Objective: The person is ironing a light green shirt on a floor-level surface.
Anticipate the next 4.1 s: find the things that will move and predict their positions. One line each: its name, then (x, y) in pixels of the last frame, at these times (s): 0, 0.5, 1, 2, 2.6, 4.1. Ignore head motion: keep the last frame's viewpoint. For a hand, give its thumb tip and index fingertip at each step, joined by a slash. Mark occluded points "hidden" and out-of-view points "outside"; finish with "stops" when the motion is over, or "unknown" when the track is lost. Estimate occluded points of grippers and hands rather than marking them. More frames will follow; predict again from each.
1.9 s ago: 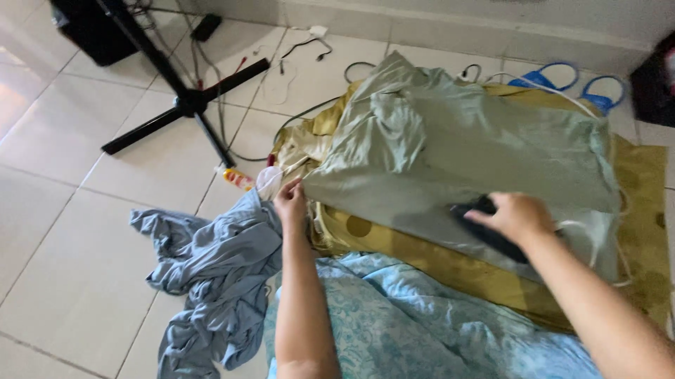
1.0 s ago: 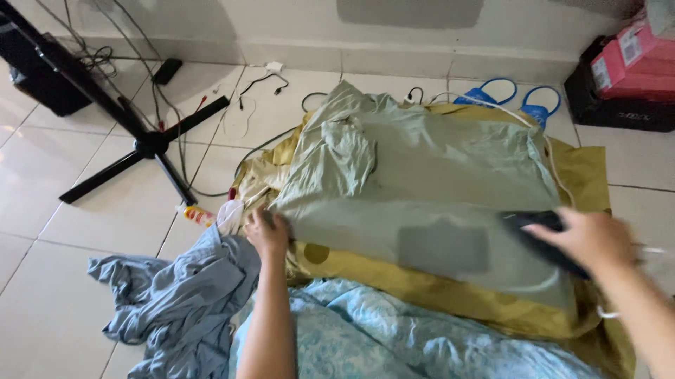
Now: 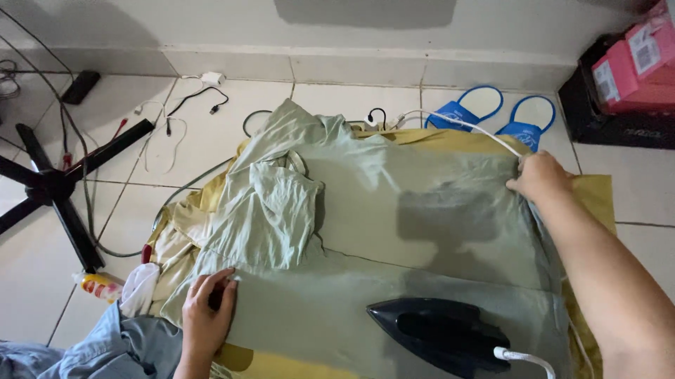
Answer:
black clothes iron: (441, 334) (441, 334) (441, 334) (441, 334) (441, 334) (491, 240)
right hand: (509, 184)/(522, 171) (516, 167)/(524, 159) (538, 155)/(548, 153) (541, 158)/(555, 160) (401, 154)/(402, 144) (465, 230)/(495, 206)

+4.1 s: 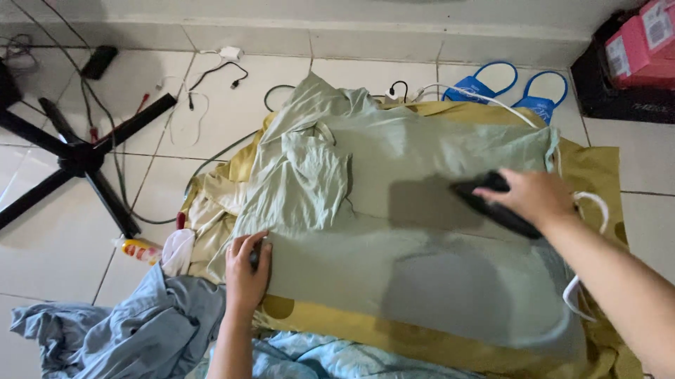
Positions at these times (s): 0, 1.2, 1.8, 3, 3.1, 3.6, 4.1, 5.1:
black clothes iron: (504, 205) (556, 171) (443, 211) (401, 131) (398, 129) (362, 164) (425, 140) (621, 306)
light green shirt: (401, 205) (401, 205) (401, 205) (392, 199) (388, 195) (383, 200) (384, 199) (418, 223)
left hand: (268, 246)/(264, 234) (267, 244)/(263, 234) (266, 248)/(264, 234) (229, 248)/(217, 254) (227, 247)/(217, 251) (221, 245)/(214, 250) (221, 245)/(214, 249) (245, 244)/(236, 231)
right hand: (480, 197)/(508, 175) (536, 159)/(567, 145) (420, 206)/(438, 183) (375, 119)/(405, 104) (375, 124)/(403, 109) (336, 163)/(349, 147) (405, 126)/(429, 110) (636, 317)/(639, 314)

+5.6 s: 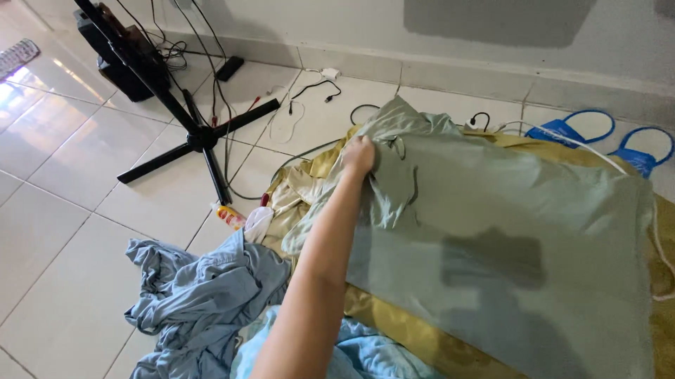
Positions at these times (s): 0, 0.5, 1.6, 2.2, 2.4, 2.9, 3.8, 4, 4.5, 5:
light green shirt: (485, 232) (478, 232) (445, 223) (450, 226) (449, 228) (463, 217) (449, 217) (441, 217) (450, 222) (452, 224)
left hand: (374, 146)/(367, 138) (314, 242)/(305, 233) (329, 266)/(311, 232) (301, 260)/(308, 234) (302, 271)/(302, 234) (340, 196)/(332, 203) (330, 243)/(317, 232) (323, 261)/(311, 233) (308, 249)/(303, 218) (316, 257)/(306, 221)

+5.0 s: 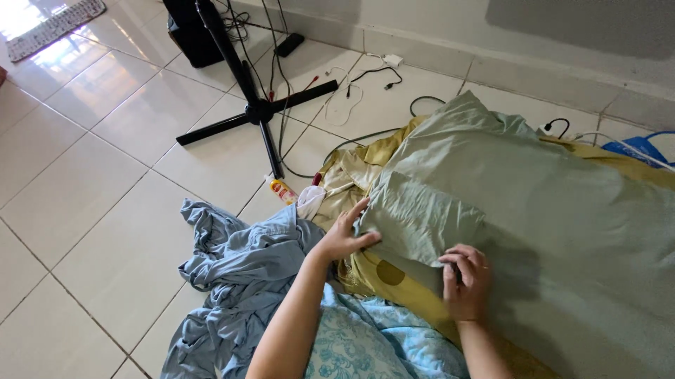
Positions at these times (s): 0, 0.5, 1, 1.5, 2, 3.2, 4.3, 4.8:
light green shirt: (527, 221) (531, 216) (531, 218) (542, 231) (549, 235) (549, 231) (557, 256) (557, 256)
left hand: (375, 234)/(369, 197) (400, 170)/(391, 178) (385, 164)/(385, 166) (408, 243)/(387, 211) (364, 236)/(362, 223) (365, 234)/(371, 223) (448, 301)/(449, 260) (367, 241)/(373, 228)
right hand: (449, 263)/(445, 260) (458, 215)/(468, 200) (457, 227)/(472, 203) (449, 241)/(474, 208) (443, 269)/(453, 255) (449, 268)/(454, 257) outside unknown

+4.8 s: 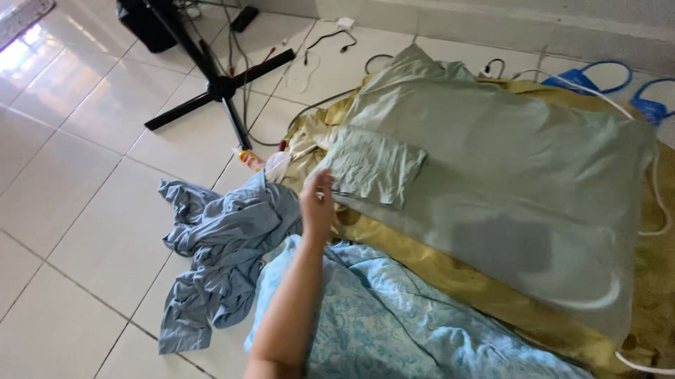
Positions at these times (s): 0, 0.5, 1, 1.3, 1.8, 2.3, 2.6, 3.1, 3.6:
black clothes iron: (607, 265) (496, 215) (392, 169) (399, 154) (396, 189) (391, 162) (380, 182) (382, 150) (377, 144)
light green shirt: (490, 179) (475, 157) (462, 144) (460, 144) (456, 137) (449, 135) (454, 134) (450, 134) (445, 135)
left hand: (329, 185)/(333, 174) (328, 182)/(327, 191) (331, 179)/(331, 185) (329, 177)/(329, 183) (327, 174)/(327, 178) stops

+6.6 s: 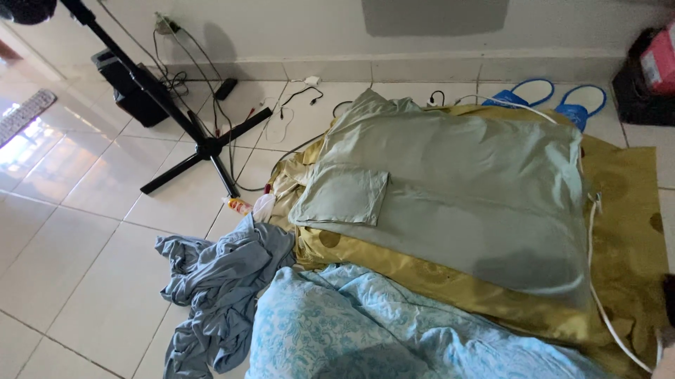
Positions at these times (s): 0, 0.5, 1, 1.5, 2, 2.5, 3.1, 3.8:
light green shirt: (454, 189) (454, 189) (454, 187) (458, 189) (453, 201) (438, 205) (460, 208) (456, 233)

